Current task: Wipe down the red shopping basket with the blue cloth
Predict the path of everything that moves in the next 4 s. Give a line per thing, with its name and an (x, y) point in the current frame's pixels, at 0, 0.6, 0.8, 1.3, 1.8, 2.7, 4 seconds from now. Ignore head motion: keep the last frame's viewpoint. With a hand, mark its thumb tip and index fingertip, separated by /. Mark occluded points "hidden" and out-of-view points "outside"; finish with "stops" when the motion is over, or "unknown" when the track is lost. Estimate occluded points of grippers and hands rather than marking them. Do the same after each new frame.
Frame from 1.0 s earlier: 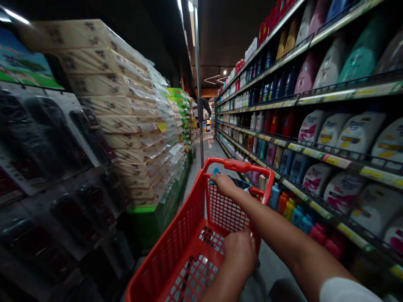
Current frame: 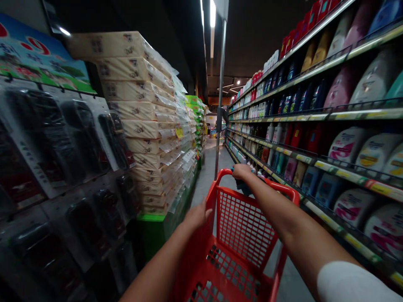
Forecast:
red shopping basket cart: (230, 247) (232, 252) (232, 257) (228, 271) (225, 273) (220, 276) (220, 270)
blue cloth: (242, 182) (232, 191) (240, 195) (250, 193) (240, 196) (208, 220) (226, 275)
left hand: (208, 207)/(204, 195) (209, 214)/(203, 203) (206, 216)/(201, 206) (203, 220)/(197, 212) unknown
right hand: (231, 174)/(234, 171) (215, 189)/(210, 182) (225, 199)/(217, 193) (247, 205)/(236, 195) (232, 203)/(223, 194) (199, 245)/(197, 242) (222, 249)/(229, 245)

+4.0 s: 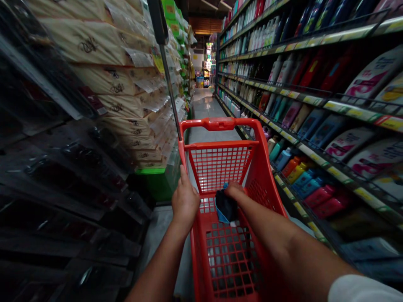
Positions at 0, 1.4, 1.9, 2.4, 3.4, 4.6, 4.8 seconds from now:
red shopping basket cart: (227, 206) (235, 221) (236, 227) (236, 224) (274, 259) (237, 236) (234, 240)
blue cloth: (225, 206) (204, 236) (221, 266) outside outside (280, 258) (273, 191)
left hand: (190, 187)/(181, 166) (193, 191)/(187, 166) (207, 195)/(213, 186) (203, 197)/(211, 188) (261, 301)/(257, 284) outside/(266, 295) outside/(255, 299)
right hand: (221, 189)/(226, 186) (206, 234)/(202, 223) unknown

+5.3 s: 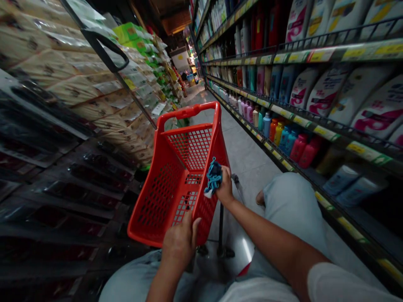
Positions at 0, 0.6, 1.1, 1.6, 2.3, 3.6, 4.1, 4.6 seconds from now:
red shopping basket cart: (181, 178) (184, 174) (187, 173) (183, 165) (184, 161) (190, 154) (193, 152) (191, 150)
blue cloth: (213, 178) (207, 202) (225, 161) (230, 169) (225, 176) (233, 136) (269, 123) (255, 136)
left hand: (197, 220)/(192, 215) (191, 212)/(187, 208) (177, 205)/(178, 207) (211, 158)/(207, 161) (203, 159)/(197, 165) (195, 165)/(189, 174) (191, 163)/(190, 175) (224, 147)/(226, 152)
right hand: (213, 184)/(214, 171) (214, 193)/(216, 184) (228, 155)/(234, 149) (232, 167)/(237, 162) (226, 173)/(230, 168) (235, 133)/(245, 124) (258, 115)/(265, 108) (244, 123)/(245, 114)

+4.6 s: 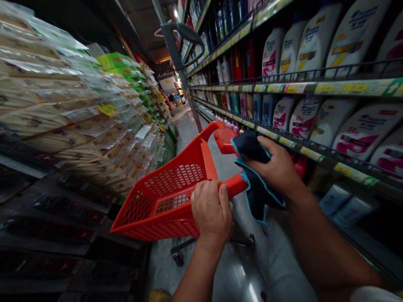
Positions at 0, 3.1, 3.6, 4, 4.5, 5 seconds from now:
red shopping basket cart: (183, 193) (198, 194) (194, 189) (181, 195) (176, 200) (169, 203)
blue cloth: (255, 172) hidden (232, 225) (273, 172) (202, 247) (239, 201)
left hand: (222, 187)/(223, 189) (151, 236)/(166, 246) (124, 240)/(144, 245) (79, 248)/(119, 247) (54, 257)/(96, 255) (84, 267)/(92, 244)

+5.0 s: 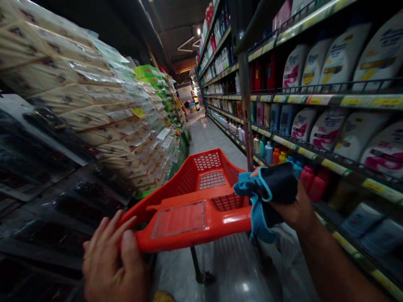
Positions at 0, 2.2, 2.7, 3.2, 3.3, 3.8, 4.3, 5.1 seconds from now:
red shopping basket cart: (201, 191) hidden hidden hidden (197, 189) stops
blue cloth: (268, 197) (218, 191) (190, 222) (241, 184) (242, 184) (207, 218) (226, 224) (228, 217)
right hand: (256, 194)/(255, 179) (214, 189)/(218, 182) (190, 234)/(191, 211) (238, 183)/(241, 172) (240, 182)/(243, 172) (200, 241)/(197, 222) (226, 220)/(229, 212) (227, 214)/(233, 206)

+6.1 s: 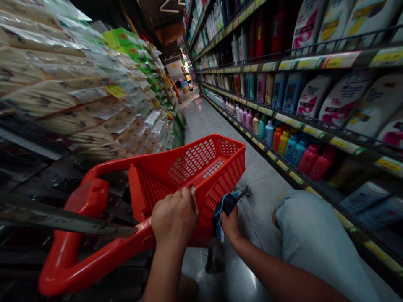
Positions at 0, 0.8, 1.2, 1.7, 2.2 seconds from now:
red shopping basket cart: (184, 186) (180, 195) (181, 201) (184, 198) (192, 200)
blue cloth: (225, 211) (209, 244) (258, 184) (259, 181) (250, 153)
left hand: (191, 191)/(185, 205) (183, 205)/(177, 219) (178, 213)/(171, 226) (232, 183)/(227, 192) (234, 206)/(230, 214)
right hand: (223, 211)/(227, 202) (212, 221)/(212, 223) (253, 176)/(260, 173) (258, 175)/(265, 169) (257, 157)/(249, 151)

